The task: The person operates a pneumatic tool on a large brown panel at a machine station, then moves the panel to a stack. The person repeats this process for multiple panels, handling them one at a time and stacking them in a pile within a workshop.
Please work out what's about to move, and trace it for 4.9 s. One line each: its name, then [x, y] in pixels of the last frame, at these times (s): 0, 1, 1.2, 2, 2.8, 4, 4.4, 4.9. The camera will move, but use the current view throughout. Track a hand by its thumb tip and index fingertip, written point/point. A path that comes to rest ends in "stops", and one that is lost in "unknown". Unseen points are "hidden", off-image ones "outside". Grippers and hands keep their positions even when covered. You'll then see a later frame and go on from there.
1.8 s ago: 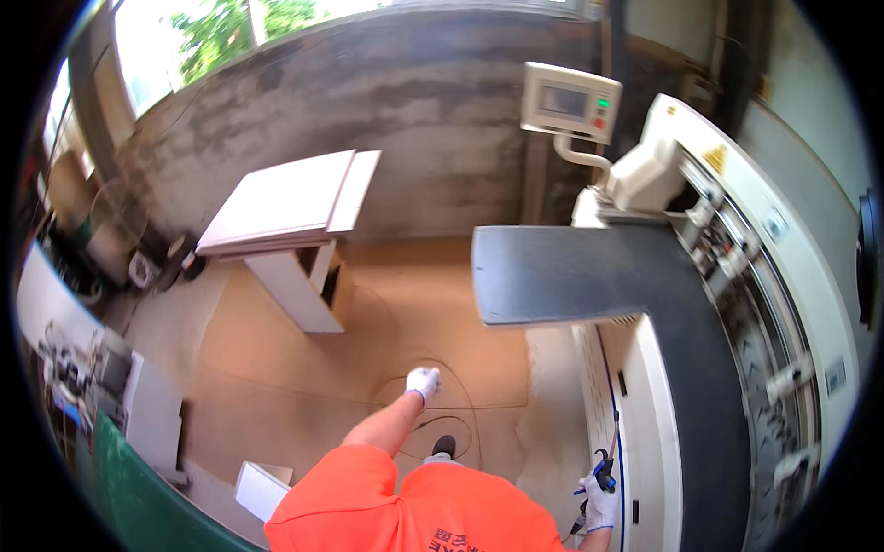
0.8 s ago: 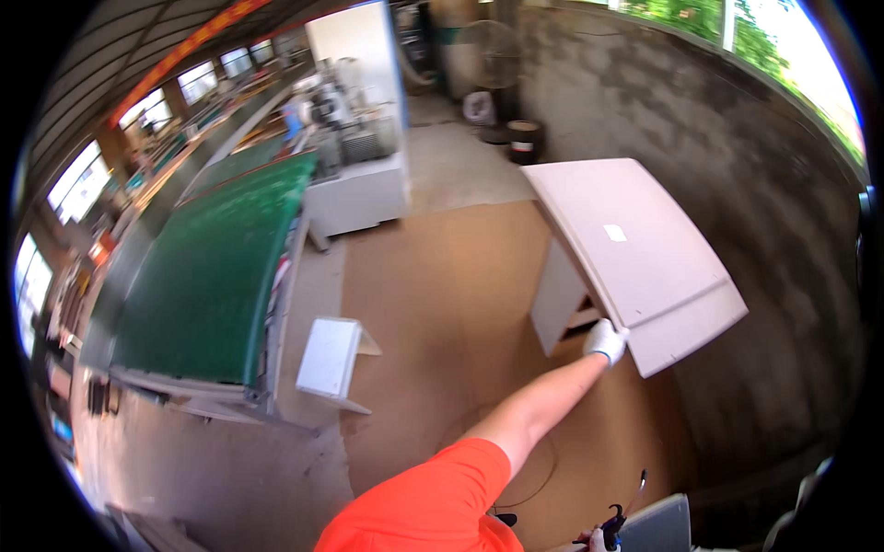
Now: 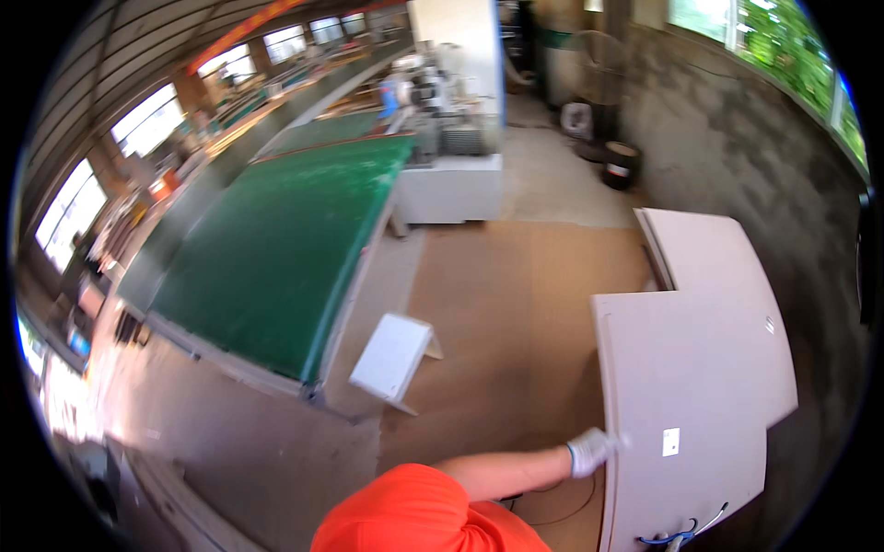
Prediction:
blue and black pneumatic air gun: [677, 540] hidden hidden hidden hidden [248, 525] [193, 504] [154, 502]
large brown panel with white label: [682, 411] outside hidden hidden hidden hidden hidden hidden
left hand: [625, 444]/[617, 454] outside outside outside outside outside outside outside

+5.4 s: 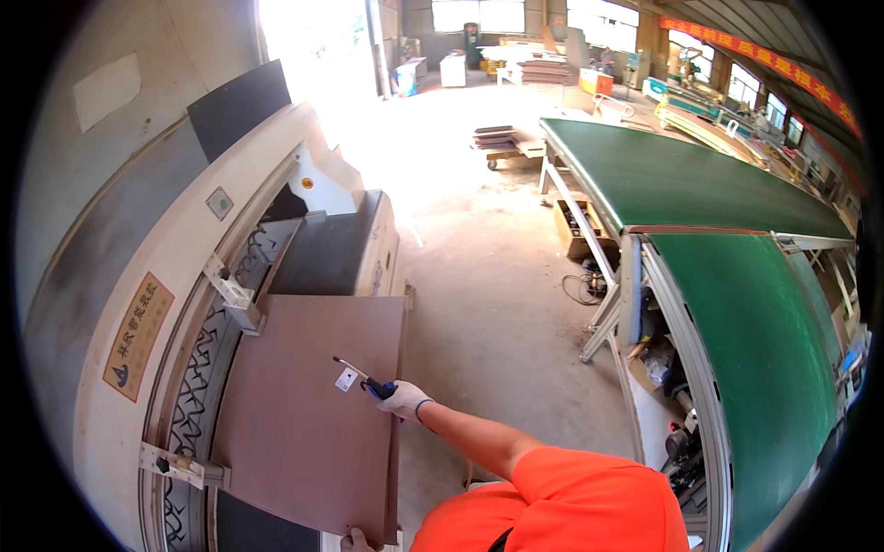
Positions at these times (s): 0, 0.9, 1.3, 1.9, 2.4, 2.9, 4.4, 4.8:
blue and black pneumatic air gun: [378, 388] [472, 405] [508, 534] outside hidden hidden hidden hidden
left hand: [352, 526]/[359, 528] [376, 531]/[379, 527] outside outside unknown
right hand: [383, 408]/[390, 405] [469, 422]/[480, 424] [518, 541]/[515, 531] outside outside unknown

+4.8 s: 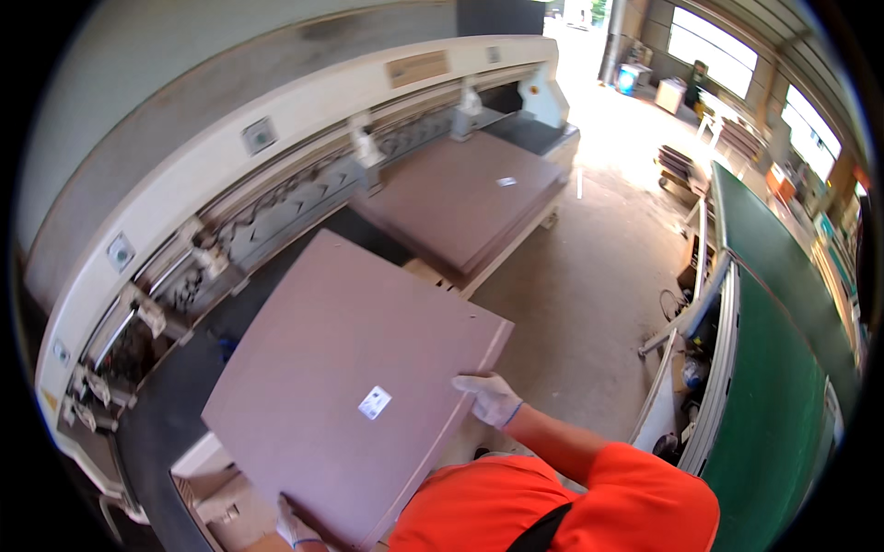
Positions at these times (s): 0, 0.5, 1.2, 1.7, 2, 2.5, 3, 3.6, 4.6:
large brown panel with white label: [354, 379] [467, 266] [470, 207] [450, 257] [470, 214] [499, 217] [501, 211] [554, 167] [652, 117]
stack of brown panels: [463, 197] [463, 197] [463, 197] [463, 197] [478, 149] [515, 158] [510, 165] [573, 145] hidden
left hand: [282, 493]/[291, 491] [369, 326]/[372, 331] [392, 281]/[392, 286] [368, 278]/[378, 279] [379, 278]/[390, 281] [431, 302]/[437, 306] unknown
right hand: [457, 383]/[452, 375] [557, 279]/[553, 280] [556, 199]/[563, 207] [523, 167]/[529, 178] [530, 171]/[532, 184] [564, 187]/[564, 200] [537, 173]/[537, 189] [593, 165]/[589, 183] [682, 152]/[679, 164]

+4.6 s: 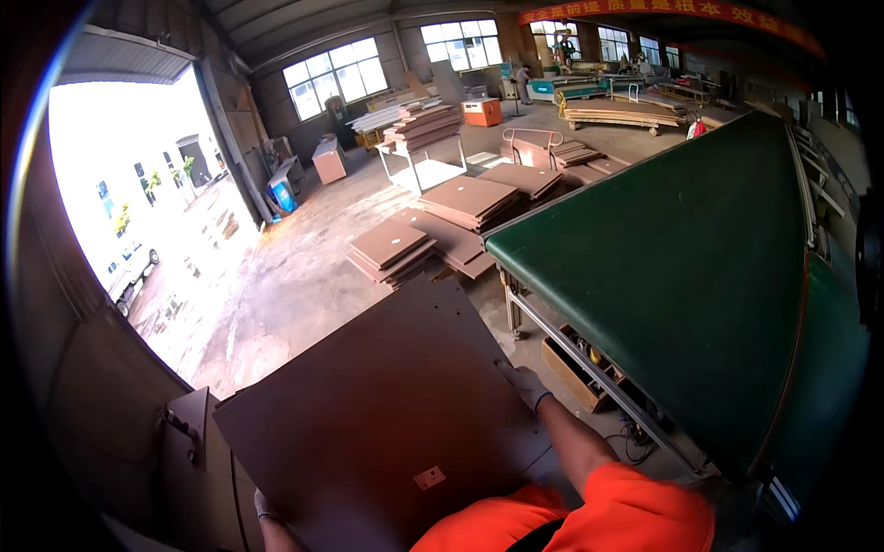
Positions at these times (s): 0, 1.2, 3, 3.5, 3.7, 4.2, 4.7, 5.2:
large brown panel with white label: [387, 421] [278, 281] [330, 193] [368, 178] [381, 176] [408, 174] [420, 177] [434, 180]
stack of brown panels: hidden [330, 232] [371, 187] [384, 174] [383, 173] [401, 179] [413, 194] [439, 200]
right hand: [497, 363]/[505, 377] [338, 240]/[342, 251] [346, 190]/[351, 197] [368, 186]/[371, 195] [371, 189]/[375, 197] [388, 186]/[391, 194] [401, 188]/[401, 193] [425, 187]/[422, 194]

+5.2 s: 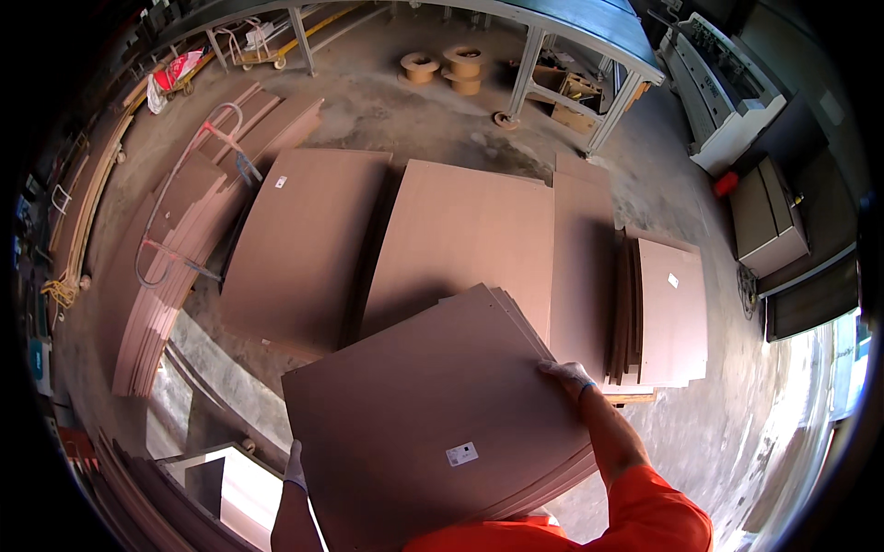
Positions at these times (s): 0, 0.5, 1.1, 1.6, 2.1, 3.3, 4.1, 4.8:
large brown panel with white label: [431, 421] [450, 335] [466, 268] [466, 269] [465, 272] [468, 257] [482, 267] [524, 271]
stack of brown panels: [522, 324] [475, 215] [553, 260] [552, 268] [550, 268] [551, 208] [556, 279] [498, 402]
left hand: [294, 438]/[319, 436] [338, 426]/[365, 414] [420, 386]/[419, 392] [395, 383]/[393, 392] [339, 331]/[337, 341] [394, 200]/[394, 208] [415, 329]/[402, 290] [493, 485]/[482, 472]
right hand: [541, 364]/[544, 374] [517, 251]/[526, 252] [504, 337]/[522, 307] [523, 378]/[538, 380] [558, 354]/[555, 364] [552, 249]/[548, 256] [516, 408]/[538, 413] outside

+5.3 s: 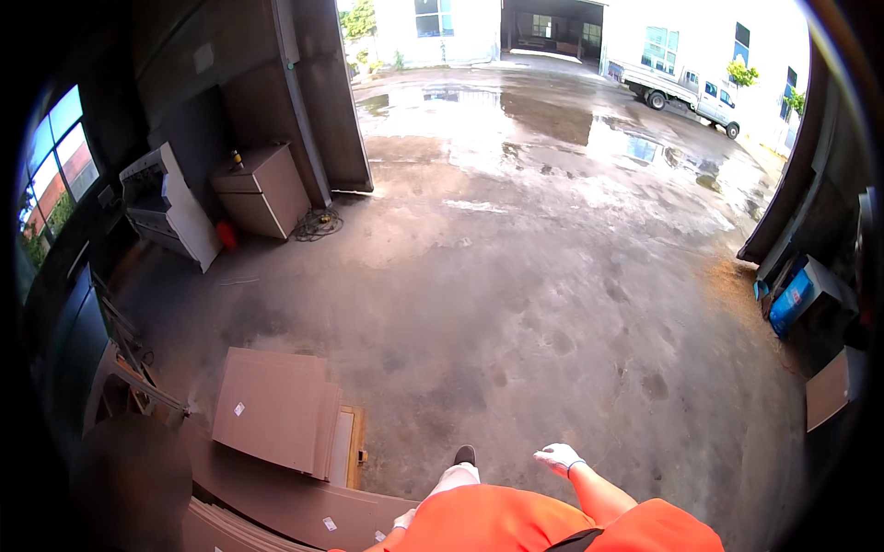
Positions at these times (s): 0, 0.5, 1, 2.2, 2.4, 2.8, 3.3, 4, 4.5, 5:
left hand: [416, 507]/[413, 514] [340, 314]/[341, 316] [383, 420]/[386, 433] [242, 319]/[247, 325] [211, 304]/[215, 311] [157, 276]/[160, 279] [157, 308]/[161, 313] [112, 284]/[114, 287] [117, 301]/[120, 306] [96, 273]/[98, 276]
right hand: [533, 456]/[540, 456] [531, 376]/[537, 379] [414, 243]/[420, 241] [235, 237]/[242, 239] [216, 239]/[222, 240] [240, 246]/[246, 246] [157, 250]/[161, 251] [153, 255]/[159, 254] [123, 254]/[125, 255] [131, 256]/[134, 256]

